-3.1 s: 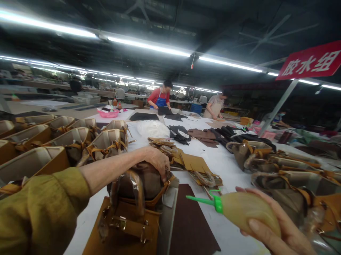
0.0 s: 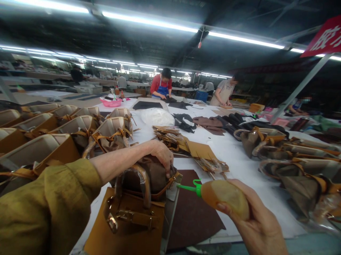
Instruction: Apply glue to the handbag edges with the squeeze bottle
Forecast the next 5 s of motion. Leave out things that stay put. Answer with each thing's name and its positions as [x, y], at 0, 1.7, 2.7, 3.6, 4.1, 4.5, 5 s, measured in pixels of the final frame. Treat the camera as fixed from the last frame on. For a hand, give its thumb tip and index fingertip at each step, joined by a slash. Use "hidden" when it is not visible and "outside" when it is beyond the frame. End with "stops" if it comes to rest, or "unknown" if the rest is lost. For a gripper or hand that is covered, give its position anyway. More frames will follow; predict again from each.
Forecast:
glue squeeze bottle with green nozzle: [221, 196] [213, 207] [197, 205] [197, 204] [199, 208] [198, 210] [198, 214]
tan and olive handbag with wrapped handles: [140, 202] [145, 188] [139, 205] [137, 211] [136, 213] [135, 216] [133, 219]
left hand: [172, 183]/[170, 182] [173, 171]/[172, 168] [164, 194]/[165, 191] [160, 200]/[165, 195] [159, 202]/[162, 197] [159, 203]/[164, 197] [159, 206]/[162, 201]
right hand: [225, 204]/[230, 189] [220, 217]/[226, 198] [204, 217]/[204, 200] [202, 212]/[203, 199] [203, 214]/[206, 200] [201, 215]/[204, 204] [202, 217]/[204, 207]

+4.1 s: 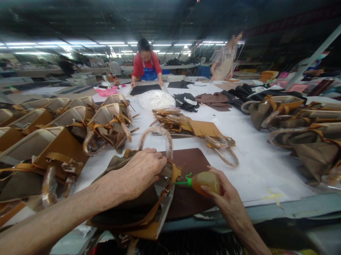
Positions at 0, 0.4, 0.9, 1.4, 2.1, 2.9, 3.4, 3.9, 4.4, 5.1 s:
glue squeeze bottle with green nozzle: [204, 183] [204, 186] [204, 189] [203, 195] [204, 194] [205, 214] [207, 230] [210, 228] [212, 241] [214, 243]
tan and olive handbag with wrapped handles: [137, 195] [137, 197] [136, 200] [135, 205] stops
left hand: [161, 182]/[164, 177] [161, 183]/[166, 178] [161, 186]/[165, 181] [157, 191]/[165, 183] [158, 191]/[164, 185] [158, 193]/[164, 186] [158, 192]/[165, 186] [158, 194]/[163, 187] [157, 196]/[163, 187] [155, 198]/[163, 187]
right hand: [208, 189]/[211, 175] [207, 190]/[210, 179] [207, 191]/[210, 182] [207, 198]/[210, 188] [208, 196]/[211, 188] [210, 216]/[210, 204] [212, 232]/[211, 213] [216, 226]/[215, 212] [217, 238]/[216, 221] [218, 248]/[219, 223]

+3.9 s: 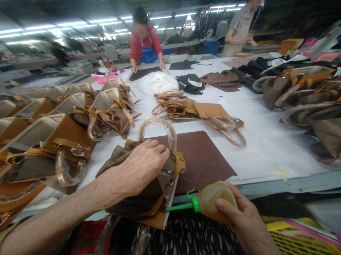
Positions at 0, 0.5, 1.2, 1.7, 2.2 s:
glue squeeze bottle with green nozzle: [215, 202] [217, 212] [220, 214] [212, 193] [211, 177]
right hand: [221, 200]/[221, 188] [223, 210]/[222, 196] [224, 218]/[224, 198] [219, 196]/[222, 187] [216, 183]/[221, 172]

